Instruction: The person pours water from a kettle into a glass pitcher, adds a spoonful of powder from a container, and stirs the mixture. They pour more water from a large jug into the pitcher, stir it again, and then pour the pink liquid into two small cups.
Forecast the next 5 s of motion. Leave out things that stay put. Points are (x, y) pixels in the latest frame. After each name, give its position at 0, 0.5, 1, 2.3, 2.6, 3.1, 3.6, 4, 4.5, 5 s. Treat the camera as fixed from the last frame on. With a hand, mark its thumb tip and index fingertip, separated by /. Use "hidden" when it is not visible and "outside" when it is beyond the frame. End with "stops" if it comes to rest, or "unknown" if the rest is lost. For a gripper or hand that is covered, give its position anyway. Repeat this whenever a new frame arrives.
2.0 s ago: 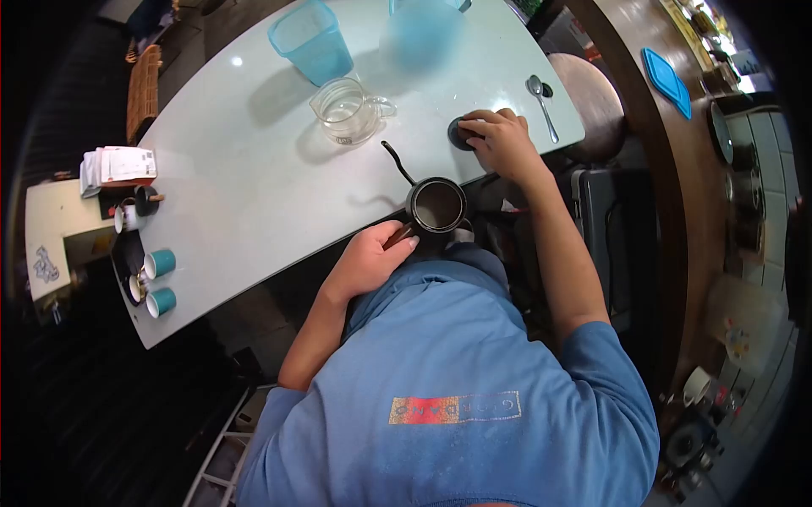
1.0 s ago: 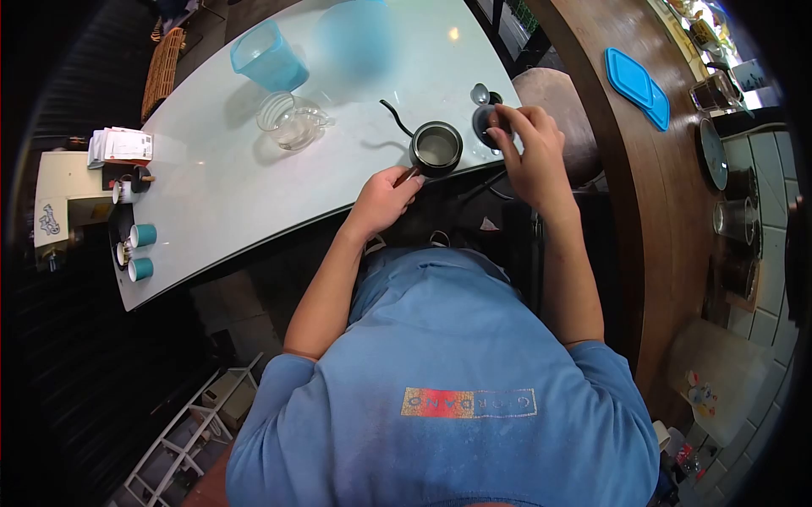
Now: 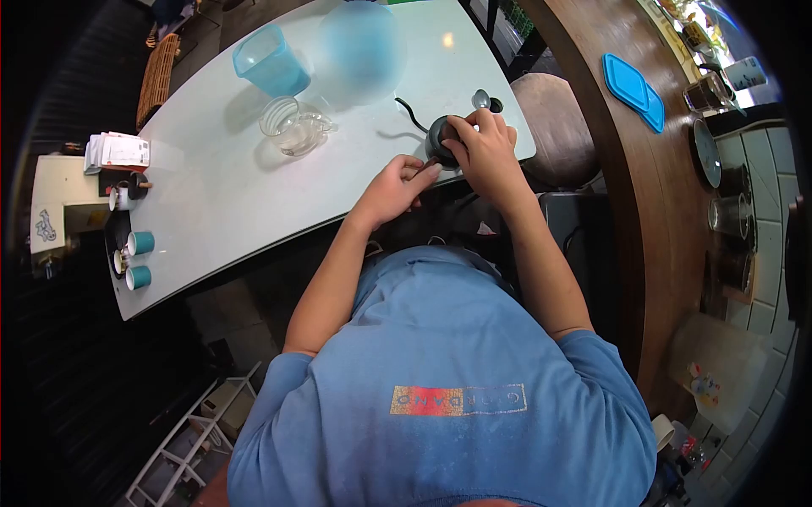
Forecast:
black gooseneck kettle: (441, 143) (446, 144) (440, 142) (439, 102) (441, 97) (438, 92) (433, 93) (415, 94) stops
black kettle lid with wooden knob: (448, 134) (451, 86) stops
left hand: (439, 168)/(424, 171) (363, 164)/(371, 170) (338, 163)/(348, 171) (322, 175)/(328, 180) (331, 179)/(335, 179) (320, 193)/(328, 174) (289, 200)/(296, 179) (268, 200)/(272, 183) (258, 200)/(256, 185) (260, 206)/(255, 191)
right hand: (451, 140)/(451, 120) (527, 145)/(529, 134) (429, 172)/(417, 182) (445, 131)/(440, 138) (446, 123)/(440, 133) (446, 119)/(438, 128) (462, 122)/(456, 132) (438, 145)/(439, 155) (325, 148)/(348, 124) (314, 143)/(330, 110)

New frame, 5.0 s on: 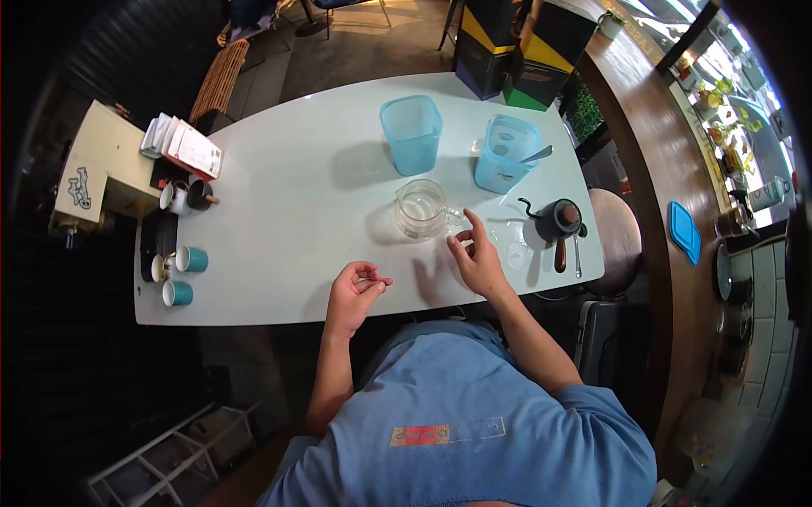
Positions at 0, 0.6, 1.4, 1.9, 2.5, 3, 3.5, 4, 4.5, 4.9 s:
clear glass pitcher: (421, 209) (419, 215) (422, 215) (422, 215) (423, 215) (417, 218) (415, 216) (414, 215) (413, 218) (411, 222)
left hand: (381, 282)/(376, 264) (375, 289)/(372, 280) (405, 272)/(404, 267) (402, 269)/(402, 266) (440, 249)/(442, 247) (409, 247)/(415, 253) (401, 243)/(405, 247) (399, 242)/(399, 246) (395, 245)/(393, 243) (388, 243)/(384, 236)
right hand: (451, 238)/(466, 208) (443, 246)/(444, 234) (527, 137)/(530, 149) (587, 136)/(575, 140) (544, 147)/(541, 147) (538, 142)/(537, 142) (538, 140)/(536, 142) stops

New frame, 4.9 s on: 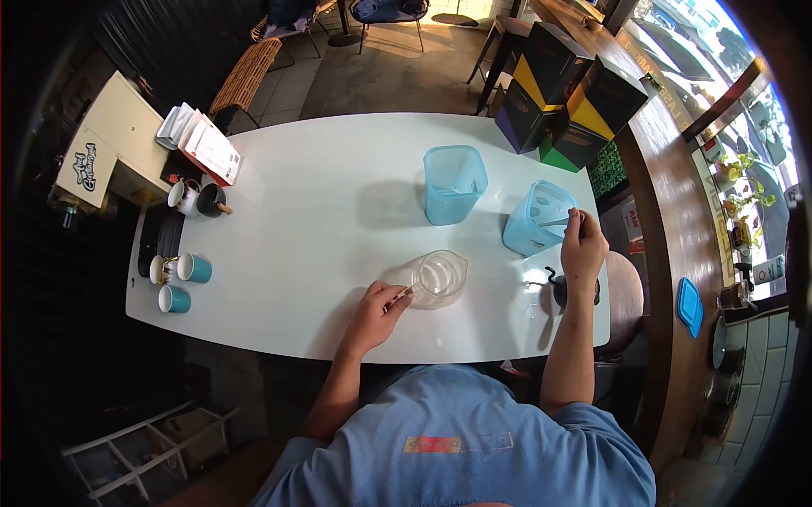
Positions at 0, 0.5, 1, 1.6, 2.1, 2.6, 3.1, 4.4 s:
clear glass pitcher: (438, 279) (437, 278) (438, 278) (443, 272) (442, 255) (432, 251) (440, 263) (443, 261)
long metal spoon: (556, 223) (560, 228) (571, 224) (587, 229) (507, 257) (588, 231) (560, 230) (588, 224)
left hand: (411, 296)/(407, 287) (410, 296)/(407, 289) (409, 295)/(409, 290) (421, 283)/(411, 299) (420, 261)/(415, 281) (406, 269)/(397, 288) (413, 278)/(407, 293) (418, 273)/(412, 289)
right hand: (576, 208)/(574, 211) (577, 214)/(574, 217) (617, 224)/(607, 224) (646, 248)/(630, 242) (561, 304)/(555, 285) (636, 267)/(630, 253) (577, 219)/(576, 217) (639, 236)/(627, 233)

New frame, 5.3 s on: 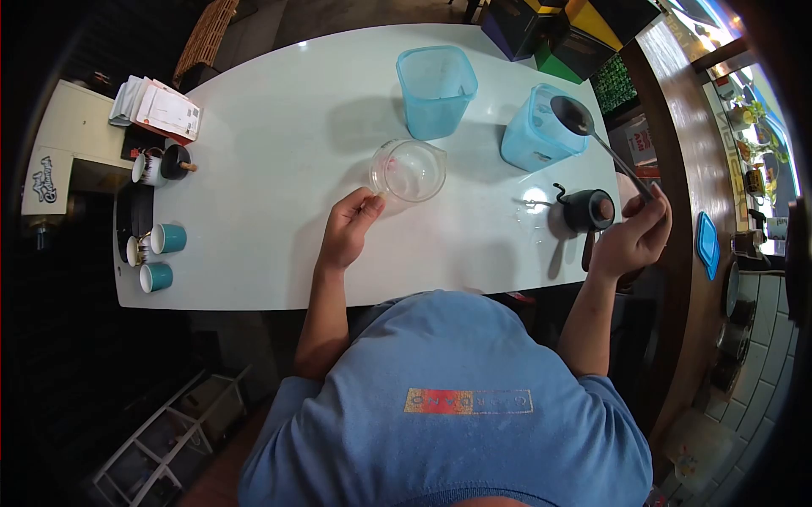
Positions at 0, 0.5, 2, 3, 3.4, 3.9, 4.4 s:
clear glass pitcher: (409, 171) (431, 189) (472, 218) stops
long metal spoon: (604, 146) (568, 137) (576, 150) stops
left hand: (379, 193)/(379, 212) (399, 205)/(398, 221) (440, 227)/(431, 246) (443, 230)/(433, 250) stops
right hand: (661, 199)/(651, 182) (593, 130)/(588, 128) (609, 254)/(594, 256) unknown

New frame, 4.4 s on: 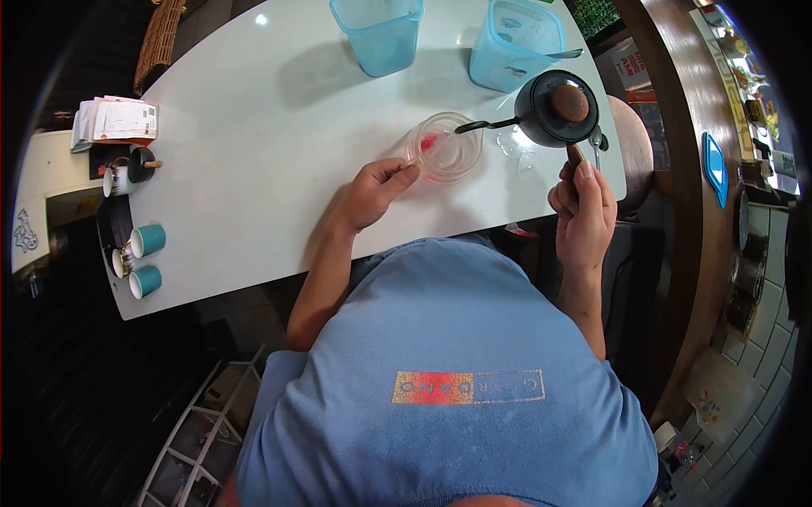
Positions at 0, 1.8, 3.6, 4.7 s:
clear glass pitcher: (445, 147) (446, 166) (428, 143) (442, 151)
left hand: (415, 165)/(411, 187) (401, 166)/(388, 193) (395, 164)/(391, 187) (404, 166)/(397, 190)

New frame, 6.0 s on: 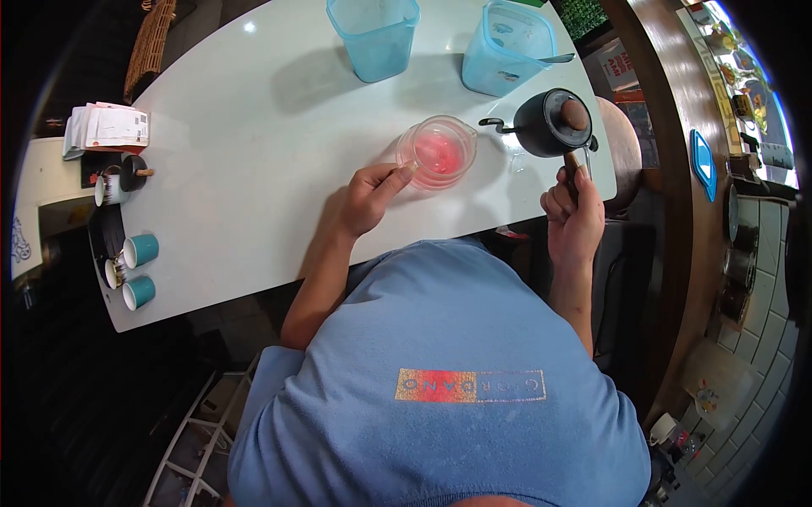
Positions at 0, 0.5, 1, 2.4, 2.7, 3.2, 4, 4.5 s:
long metal spoon: (544, 61) (544, 61) (544, 61) (531, 52) (543, 53) (571, 50) (583, 50) (590, 55)
right hand: (583, 167)/(561, 173) (569, 166)/(551, 170) (563, 166)/(543, 168) (544, 36)/(545, 32) (565, 39)/(559, 38) (631, 63)/(613, 54) (644, 74)/(626, 63) (660, 90)/(641, 77)

